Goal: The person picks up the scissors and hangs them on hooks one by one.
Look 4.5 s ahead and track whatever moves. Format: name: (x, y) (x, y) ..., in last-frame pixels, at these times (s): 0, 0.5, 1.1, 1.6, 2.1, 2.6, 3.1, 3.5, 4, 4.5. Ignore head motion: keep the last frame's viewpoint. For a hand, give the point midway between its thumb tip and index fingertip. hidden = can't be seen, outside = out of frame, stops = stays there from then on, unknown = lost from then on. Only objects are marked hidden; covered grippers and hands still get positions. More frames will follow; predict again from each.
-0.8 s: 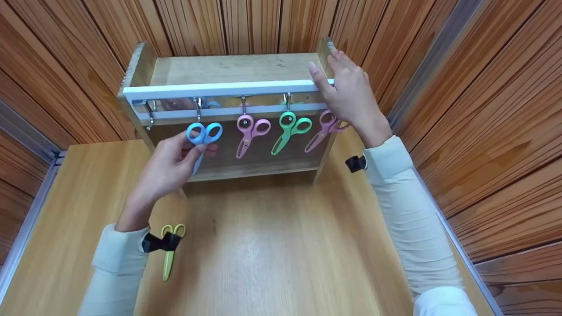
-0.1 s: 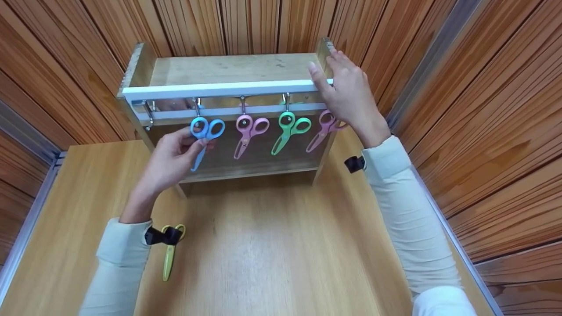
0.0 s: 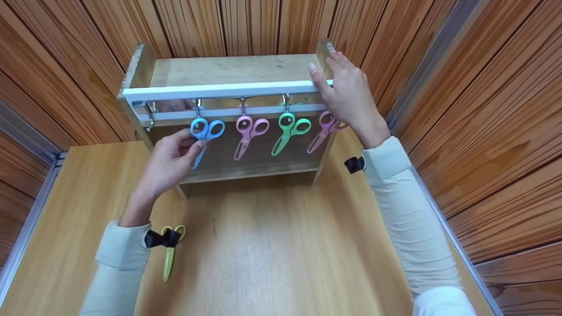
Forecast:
yellow scissors: (170, 249) (170, 249) (170, 249) (170, 249) (170, 249) (171, 247) (170, 246) (169, 244) (165, 244) (175, 232)
left hand: (211, 141) (194, 157) (169, 192) (167, 219) (175, 235) (172, 237) (173, 238) (175, 244) (174, 240) (186, 228)

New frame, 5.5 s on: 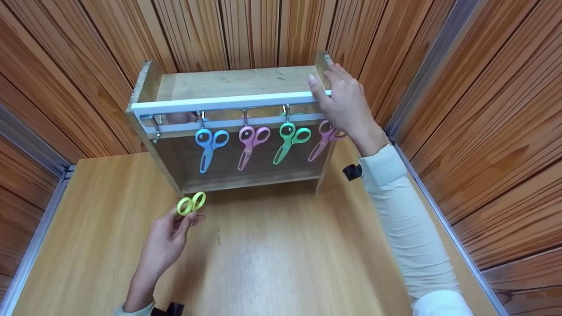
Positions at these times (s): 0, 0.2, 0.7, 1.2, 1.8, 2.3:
yellow scissors: (187, 217) (184, 212) (183, 189) (167, 164) (167, 157) (167, 157)
left hand: (200, 212) (198, 206) (199, 185) (183, 161) (182, 153) (176, 160)

